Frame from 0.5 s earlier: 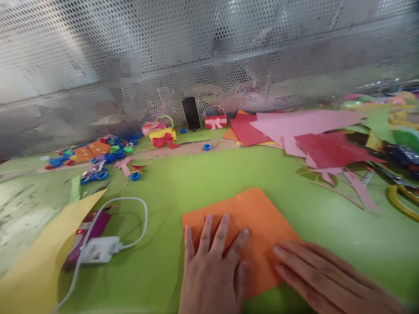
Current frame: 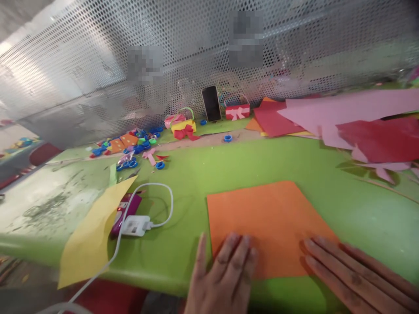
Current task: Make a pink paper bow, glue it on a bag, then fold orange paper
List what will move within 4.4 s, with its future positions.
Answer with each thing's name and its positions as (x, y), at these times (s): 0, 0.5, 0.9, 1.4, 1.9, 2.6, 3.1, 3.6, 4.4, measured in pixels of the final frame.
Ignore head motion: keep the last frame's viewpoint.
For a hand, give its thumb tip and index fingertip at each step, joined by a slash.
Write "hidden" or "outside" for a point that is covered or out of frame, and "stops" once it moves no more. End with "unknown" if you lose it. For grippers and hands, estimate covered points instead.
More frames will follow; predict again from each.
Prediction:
orange paper sheet: (265, 228) (267, 227) (279, 236) (279, 221) (276, 216) stops
left hand: (262, 298)/(257, 255) outside/(235, 265) (278, 285)/(274, 276) (269, 257)/(271, 273) (266, 248)/(259, 263) (260, 246)/(256, 263) (259, 243)/(257, 261) (259, 243)/(255, 262) (267, 242)/(251, 245)

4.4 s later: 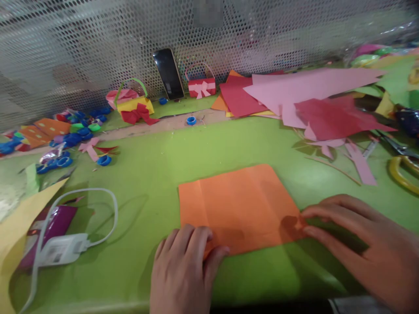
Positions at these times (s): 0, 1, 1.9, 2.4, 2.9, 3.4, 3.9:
orange paper sheet: (236, 209) (240, 209) (239, 210) (242, 217) (250, 221) (265, 216) (264, 206)
left hand: (223, 244)/(210, 246) (216, 243)/(209, 248) outside/(252, 257) (172, 299)/(180, 278) (237, 259)/(253, 245) (281, 308)/(264, 257) (297, 309)/(274, 260)
right hand: (307, 222)/(299, 219) (311, 266)/(278, 250) (279, 270)/(258, 248) (282, 276)/(257, 246) (319, 276)/(297, 241) (337, 289)/(301, 279) (334, 277)/(308, 270)

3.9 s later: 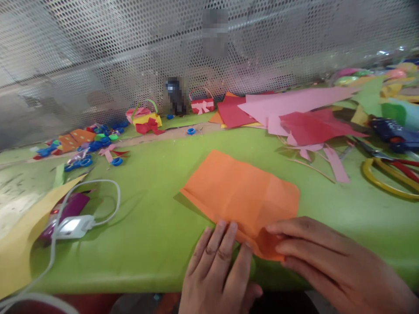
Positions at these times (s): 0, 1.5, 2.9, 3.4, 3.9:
orange paper sheet: (241, 197) (238, 193) (221, 206) (230, 213) (227, 206)
left hand: (261, 288)/(248, 246) (262, 277)/(253, 243) (252, 256)/(259, 243) (226, 278)/(221, 269) (237, 255)/(236, 258)
right hand: (288, 251)/(274, 253) (265, 222)/(268, 238) unknown

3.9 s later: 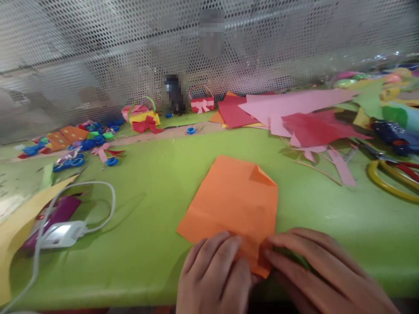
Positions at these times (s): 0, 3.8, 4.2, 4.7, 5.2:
orange paper sheet: (232, 209) (234, 202) (236, 200) (234, 209) (235, 207)
right hand: (287, 267)/(263, 257) (277, 257)/(263, 245) (296, 280)/(259, 259) (320, 250)/(286, 225) (287, 226)/(274, 207)

